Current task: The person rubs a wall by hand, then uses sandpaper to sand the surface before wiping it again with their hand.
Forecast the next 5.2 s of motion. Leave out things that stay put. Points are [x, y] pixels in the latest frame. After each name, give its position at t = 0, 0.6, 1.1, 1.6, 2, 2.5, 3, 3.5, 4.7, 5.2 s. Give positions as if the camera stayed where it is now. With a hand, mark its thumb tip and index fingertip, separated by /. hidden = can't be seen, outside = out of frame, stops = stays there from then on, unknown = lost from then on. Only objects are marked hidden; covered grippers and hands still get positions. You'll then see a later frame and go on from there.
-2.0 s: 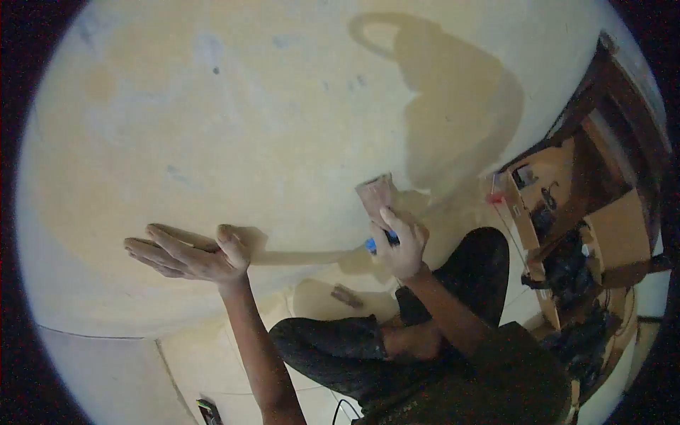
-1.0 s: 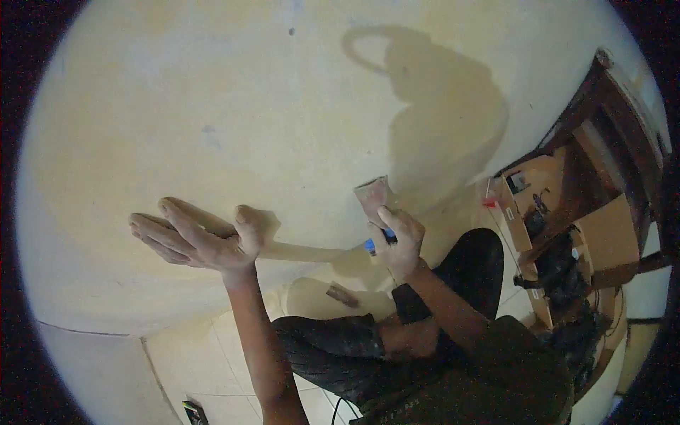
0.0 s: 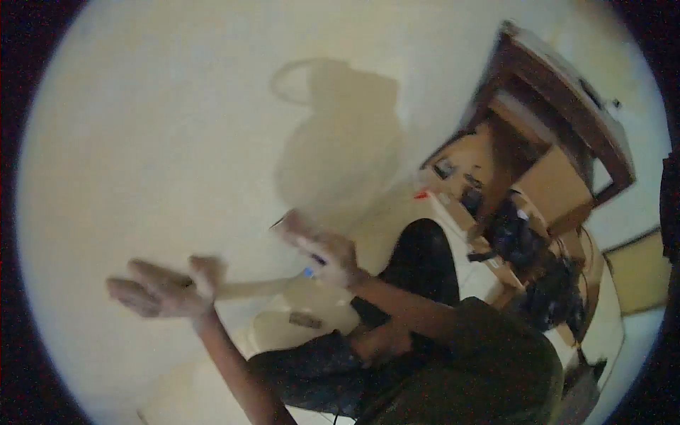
folded reddish-brown sandpaper: [291, 225] [273, 201] [302, 221] [313, 185] [324, 149] [332, 159] [330, 146] [330, 164] [314, 184] [303, 150]
blue-handled paintbrush: [318, 262] [304, 242] [324, 254] [332, 226] [341, 199] [347, 204] [347, 186] [349, 204] [335, 221] [325, 193]
left hand: [190, 255]/[127, 259] [190, 252]/[130, 254] [192, 256]/[128, 259] [197, 254]/[133, 257] [198, 256]/[137, 256] [203, 246]/[141, 245] [211, 218]/[153, 210] unknown
right hand: [301, 252]/[297, 237] [286, 232]/[290, 212] [303, 247]/[307, 229] [313, 215]/[324, 193] [325, 188]/[336, 164] [330, 193]/[343, 169] [329, 178]/[341, 156] [331, 194]/[341, 174] [319, 213]/[326, 191] [311, 190]/[323, 167]

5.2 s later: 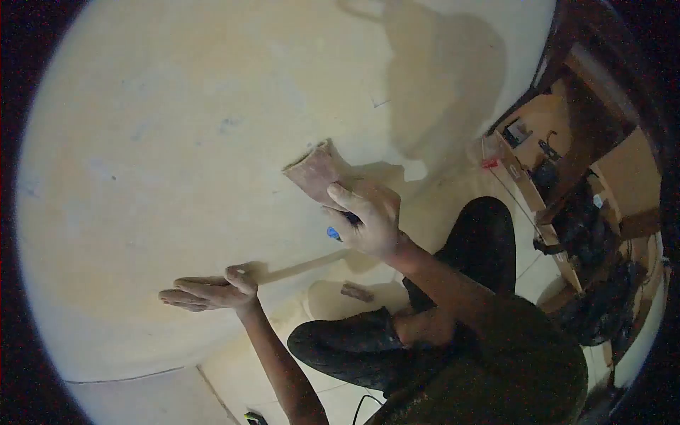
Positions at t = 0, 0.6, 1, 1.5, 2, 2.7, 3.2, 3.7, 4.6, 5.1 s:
folded reddish-brown sandpaper: [314, 172] [354, 172] [327, 157] [293, 138] [333, 154] [320, 151] [297, 150] [330, 161] [278, 154] [326, 159]
blue-handled paintbrush: [347, 221] [377, 221] [353, 210] [331, 200] [362, 209] [350, 204] [346, 194] [370, 205] [325, 201] [356, 201]
left hand: [228, 270]/[173, 281] [231, 257]/[166, 280] [264, 243]/[161, 284] [260, 252]/[233, 261] [271, 257]/[244, 263] [268, 257]/[246, 265] [266, 254]/[244, 263] [265, 246]/[245, 258] [265, 248]/[247, 261] [265, 240]/[247, 255]
right hand: [334, 214]/[338, 195] [360, 207]/[365, 187] [332, 202]/[335, 178] [307, 178]/[306, 151] [337, 200]/[340, 173] [331, 196]/[333, 172] [332, 177]/[317, 157] [347, 192]/[335, 174] [318, 191]/[304, 174] [342, 185]/[333, 173]

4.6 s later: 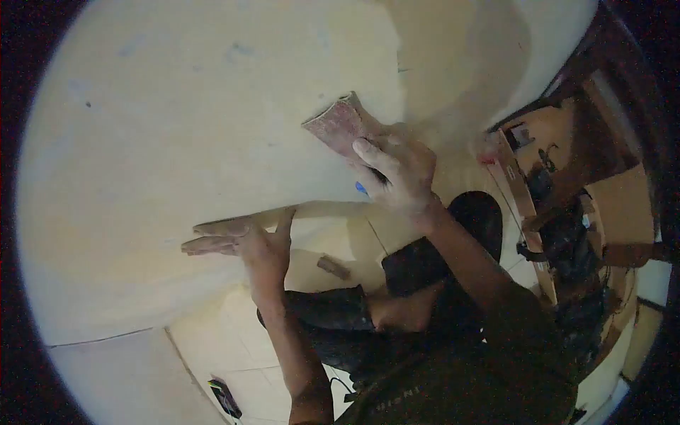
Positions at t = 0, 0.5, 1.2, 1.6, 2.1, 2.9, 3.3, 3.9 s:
folded reddish-brown sandpaper: [337, 126] [373, 139] [372, 150] [365, 160] [352, 156] [307, 151] [312, 165] [312, 162]
blue-handled paintbrush: [375, 178] [394, 182] [391, 189] [383, 199] [369, 205] [331, 207] [332, 217] [333, 215]
left hand: [291, 213]/[267, 223] [297, 205]/[270, 218] [289, 210]/[263, 214] [294, 214]/[266, 216] [286, 216]/[252, 220] [293, 217]/[249, 221] [299, 223]/[241, 210] [306, 223]/[245, 208]
right hand: [364, 168]/[365, 151] [379, 165]/[381, 154] [375, 176]/[377, 163] [366, 187]/[369, 174] [355, 188]/[357, 173] [321, 193]/[319, 179] [320, 196]/[316, 179] [316, 199]/[315, 183]

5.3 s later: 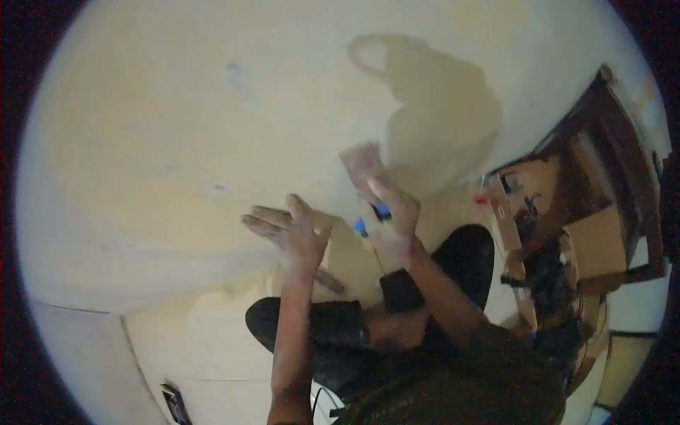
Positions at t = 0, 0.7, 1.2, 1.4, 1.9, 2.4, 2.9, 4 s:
folded reddish-brown sandpaper: [363, 167] [367, 190] [385, 208] [379, 216] [373, 218] [362, 227] [374, 236] [375, 214]
blue-handled paintbrush: [377, 214] [379, 230] [394, 241] [389, 246] [383, 258] [381, 263] [376, 260] [372, 250]
left hand: [326, 221]/[284, 188] [321, 213]/[290, 189] [344, 214]/[303, 181] [330, 206]/[305, 171] [364, 100]/[315, 20] [418, 89]/[435, 10] [411, 216]/[424, 193] [380, 258]/[372, 240]
right hand: [361, 194]/[368, 172] [369, 216]/[376, 201] [389, 236]/[393, 220] [386, 241]/[390, 219] [378, 242]/[382, 219] [373, 249]/[375, 232] [371, 239]/[374, 228] [380, 230]/[379, 223]

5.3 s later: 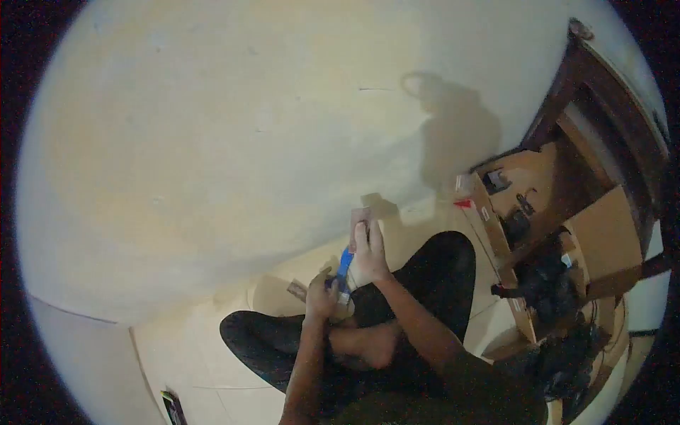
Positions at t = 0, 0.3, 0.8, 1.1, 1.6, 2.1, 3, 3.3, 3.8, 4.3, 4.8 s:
folded reddish-brown sandpaper: [360, 224] [360, 226] [421, 157] [407, 163] [404, 166] [416, 150] [392, 170] [387, 168] [376, 163] [387, 148] [377, 164]
left hand: [336, 282]/[330, 268] [339, 284]/[333, 270] [271, 227]/[257, 207] [228, 129]/[190, 95] unknown
right hand: [358, 229]/[364, 216] [360, 222]/[360, 225] [417, 147]/[423, 152] [404, 149]/[412, 151] [401, 152]/[405, 163] [411, 140]/[420, 147] [388, 156]/[395, 158] [383, 155]/[387, 163] [372, 158]/[375, 170] [382, 143]/[388, 158] [376, 153]/[381, 164]

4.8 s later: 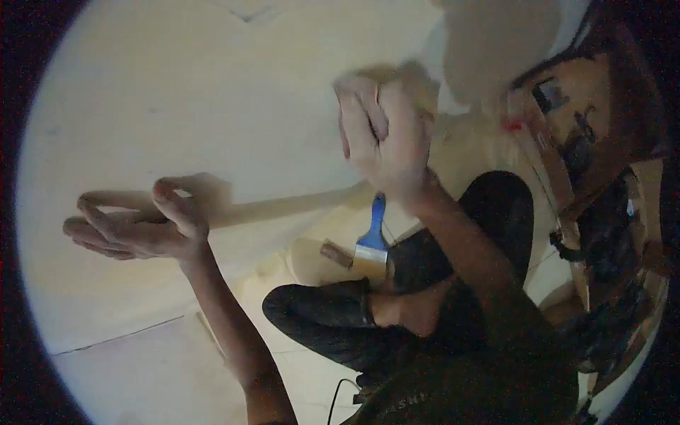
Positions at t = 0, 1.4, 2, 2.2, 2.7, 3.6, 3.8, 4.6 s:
folded reddish-brown sandpaper: [361, 112] [404, 91] [420, 78] [418, 87] [408, 98] [408, 99] [401, 104] [398, 103]
left hand: [164, 176]/[84, 195] [164, 180]/[93, 197] [177, 167]/[99, 182] [186, 171]/[112, 184] [167, 172]/[94, 194] [200, 175]/[124, 192] [195, 175]/[116, 193] [182, 188]/[182, 187]
right hand: [354, 92]/[369, 110] [386, 83]/[397, 82] [394, 68]/[412, 74] [387, 81]/[408, 86] [390, 71]/[411, 74] [402, 74]/[414, 76] [395, 76]/[411, 90] [381, 86]/[397, 89]

